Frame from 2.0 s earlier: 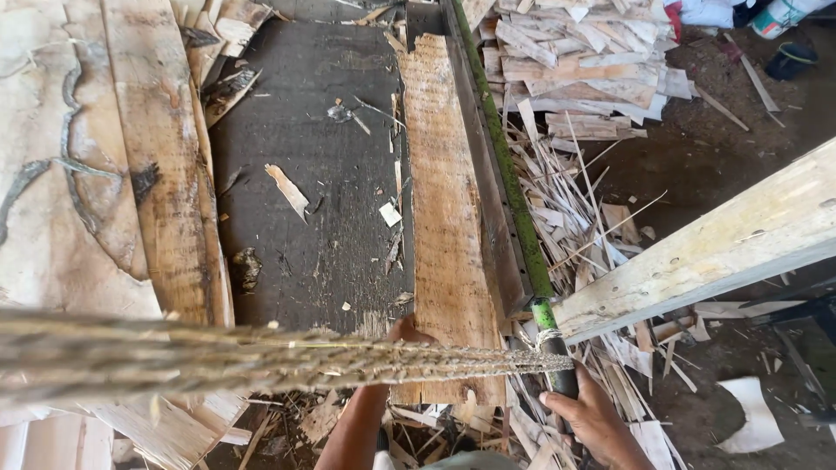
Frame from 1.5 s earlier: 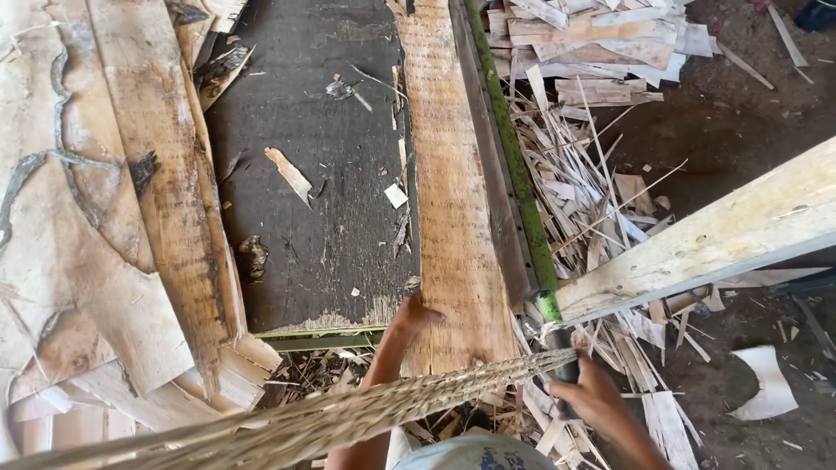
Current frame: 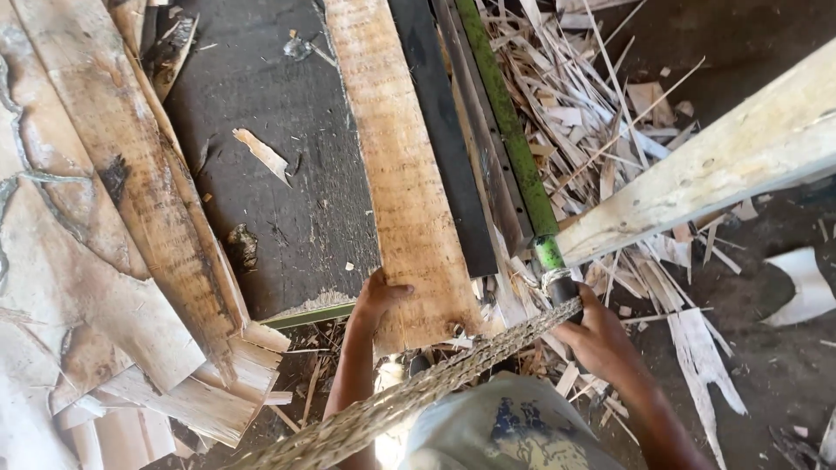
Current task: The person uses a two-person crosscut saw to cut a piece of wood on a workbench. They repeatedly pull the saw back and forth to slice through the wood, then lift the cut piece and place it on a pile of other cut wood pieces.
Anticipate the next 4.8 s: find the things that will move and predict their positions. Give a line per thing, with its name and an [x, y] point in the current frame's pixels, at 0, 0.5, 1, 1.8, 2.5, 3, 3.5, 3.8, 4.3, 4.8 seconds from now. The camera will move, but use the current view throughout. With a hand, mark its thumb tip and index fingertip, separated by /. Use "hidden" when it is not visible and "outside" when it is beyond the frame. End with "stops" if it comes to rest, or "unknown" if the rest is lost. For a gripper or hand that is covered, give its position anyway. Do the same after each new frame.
long narrow wood veneer strip: [402, 163] [394, 157] [400, 109] [412, 166] [379, 189] [404, 185] [427, 187] [393, 171] [405, 190] [408, 234]
green cutter blade lever with black handle: [512, 144] [507, 140] [512, 143] [512, 140] [507, 141] [507, 142] [513, 145] [520, 144] [521, 147] [533, 147]
left hand: [413, 290]/[404, 273] [473, 294]/[433, 262] [418, 252]/[415, 226] [419, 302]/[399, 276] [378, 334]/[355, 302] [434, 330]/[414, 297] [444, 350]/[416, 316] [417, 353]/[397, 321] [394, 383]/[401, 347] [427, 426]/[407, 386]
right hand: [553, 328]/[566, 294] [545, 331]/[562, 304] [541, 329]/[553, 305] [549, 325]/[556, 298] [546, 327]/[553, 303] [547, 327]/[555, 305] [553, 318]/[562, 298] [564, 325]/[567, 303] [561, 321]/[568, 301] [563, 319]/[575, 300]

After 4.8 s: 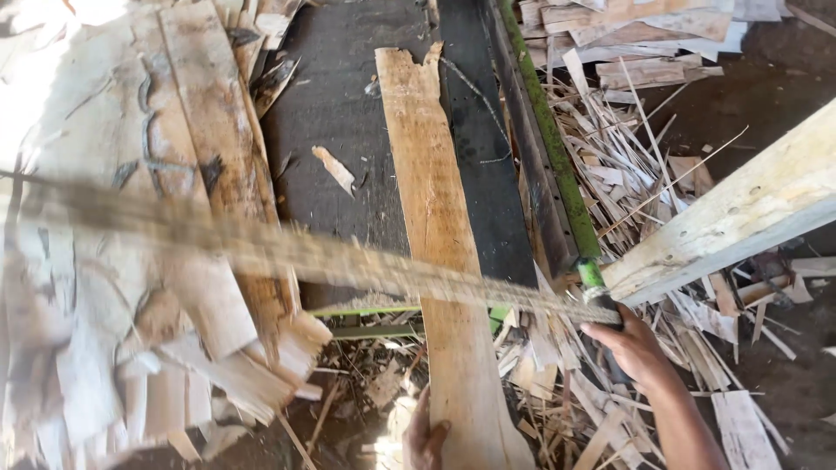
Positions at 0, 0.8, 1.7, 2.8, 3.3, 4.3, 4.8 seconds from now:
long narrow wood veneer strip: [438, 242] [506, 278] [480, 208] [464, 156] [458, 151] [463, 142] [461, 139]
green cutter blade lever with black handle: [556, 163] [558, 163] [530, 161] [526, 151] [511, 153] [522, 164] [529, 151]
left hand: [443, 427]/[427, 387] [520, 460]/[500, 414] [482, 342]/[480, 342] [469, 277]/[453, 249] [466, 274]/[448, 246] [466, 242]/[450, 216] [460, 239]/[440, 218]
right hand: [584, 328]/[598, 313] [575, 319]/[584, 304] [572, 318]/[583, 296] [590, 340]/[588, 300] [557, 331]/[573, 310] [560, 328]/[572, 314] [573, 328]/[584, 306]

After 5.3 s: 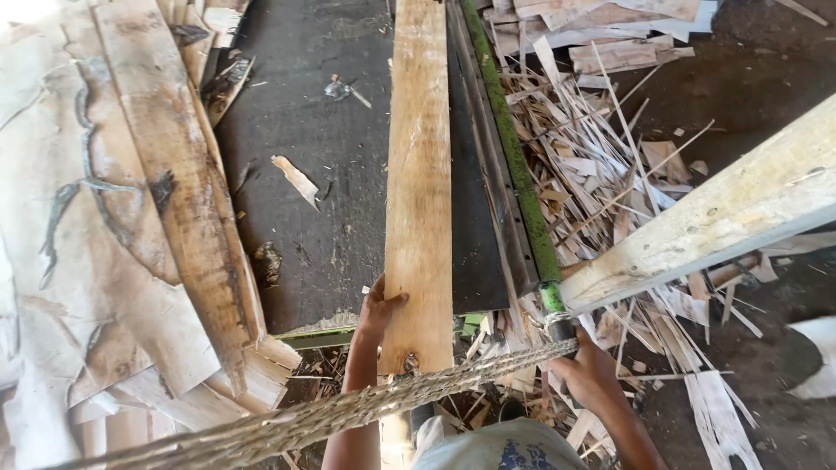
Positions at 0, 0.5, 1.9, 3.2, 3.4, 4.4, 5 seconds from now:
long narrow wood veneer strip: [419, 176] [384, 149] [299, 212] [338, 251] [343, 277] [448, 189] [562, 119]
green cutter blade lever with black handle: [520, 183] [515, 184] [466, 166] [472, 256] stops
left hand: [407, 295]/[396, 269] [326, 329]/[331, 300] [282, 300]/[288, 287] [354, 415]/[359, 407] [367, 403]/[372, 387] [382, 253]/[377, 233] [348, 423]/[351, 413]
right hand: [550, 358]/[566, 335] [552, 356]/[572, 336] [560, 349]/[574, 332] [446, 439]/[448, 404] [440, 435]/[446, 416] [441, 403]/[427, 393] [436, 425]/[434, 411]

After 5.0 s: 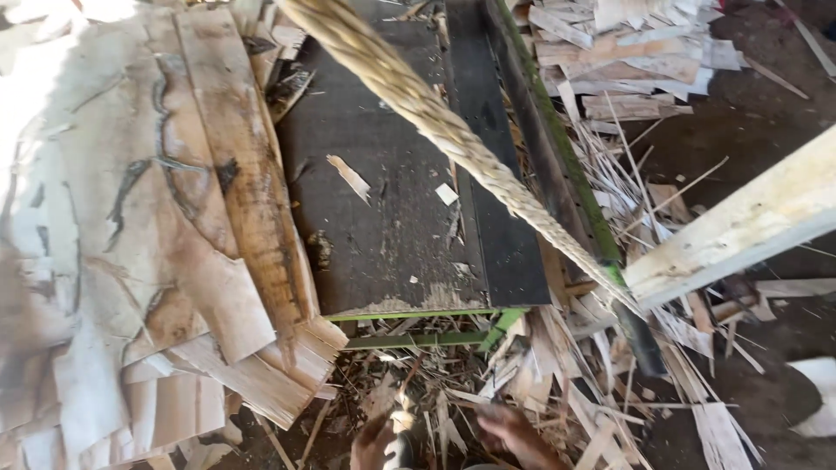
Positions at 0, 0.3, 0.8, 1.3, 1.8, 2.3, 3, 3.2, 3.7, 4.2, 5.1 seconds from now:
long narrow wood veneer strip: [598, 142] [674, 99] stops
forked wood veneer sheet: [137, 189] [137, 189] [137, 189] [137, 189] [138, 210] [141, 210] [230, 187] [269, 203] [296, 208] [389, 217] [359, 215]
left hand: [389, 417]/[389, 410] [417, 412]/[416, 401] [370, 403]/[362, 392] [179, 379]/[151, 376] [101, 396]/[70, 417] [108, 406]/[102, 404] [200, 380]/[199, 375] [210, 380]/[204, 374] [159, 285]/[133, 277] [152, 286]/[128, 277] [335, 376]/[330, 374]
right hand: [481, 415]/[475, 405] [511, 451]/[509, 444] [466, 440]/[464, 432] [313, 374]/[316, 356] [267, 338]/[285, 315] [249, 316]/[259, 310] [404, 297]/[402, 292] [434, 312]/[431, 309] [422, 309]/[453, 312] [529, 329]/[534, 324] [486, 331]/[488, 326]

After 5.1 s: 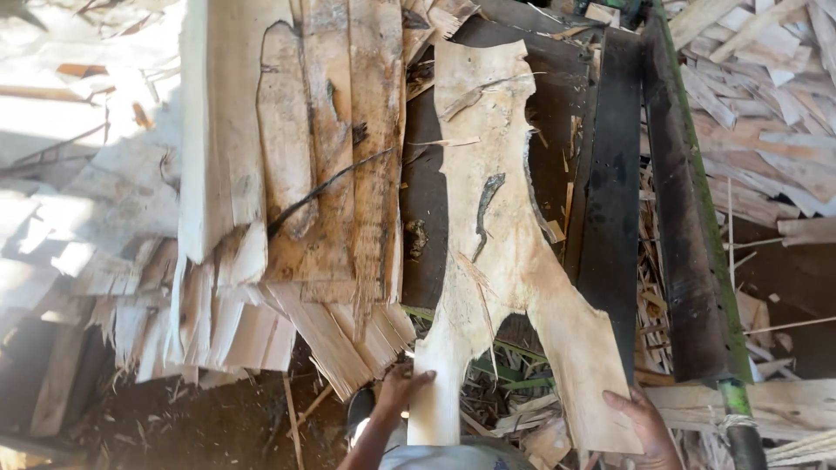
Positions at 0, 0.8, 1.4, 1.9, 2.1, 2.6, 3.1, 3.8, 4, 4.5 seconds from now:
forked wood veneer sheet: [496, 222] [486, 247] [515, 223] [530, 205] [536, 200] [516, 228] [556, 254] [646, 293] [624, 286] [611, 294]
left hand: [427, 373]/[416, 367] [459, 297]/[448, 299] [444, 306]/[440, 309] [437, 310]/[439, 300] [441, 312]/[442, 299] [463, 312]/[465, 294] [496, 311]/[495, 304] [577, 342]/[575, 342] [562, 344]/[557, 349] [543, 371]/[517, 333]
right hand: [601, 393]/[594, 385] [548, 452]/[565, 446] [558, 332]/[573, 315] [570, 303]/[565, 300] [611, 295]/[609, 298] outside outside outside outside [631, 466]/[642, 458]

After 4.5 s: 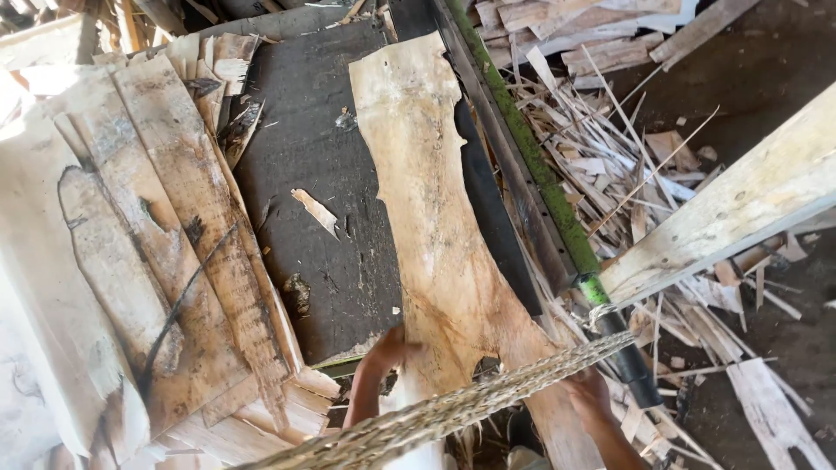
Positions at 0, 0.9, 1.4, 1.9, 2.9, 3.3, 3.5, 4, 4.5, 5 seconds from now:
green cutter blade lever with black handle: [538, 176] [525, 177] [532, 166] [514, 172] [515, 180] [519, 181] [522, 184] [521, 178] [524, 179] [525, 187]
forked wood veneer sheet: [438, 248] [444, 253] [457, 215] [452, 210] [433, 217] [416, 218] [425, 223] [406, 236] [409, 237] [390, 230]
left hand: [427, 344]/[401, 318] [430, 349]/[408, 321] [450, 311]/[429, 285] [444, 295]/[424, 272] [418, 307]/[401, 283] [396, 352]/[377, 324] [407, 341]/[395, 322] [448, 329]/[413, 305] [473, 342]/[447, 300] [404, 300]/[399, 287]
right hand: [555, 372]/[565, 358] [594, 368]/[599, 333] [602, 360]/[605, 331] [587, 359]/[600, 323] [588, 368]/[594, 340] [582, 365]/[595, 336] [584, 368]/[597, 337] [586, 369]/[596, 339] [582, 367]/[595, 345] [577, 366]/[589, 349]

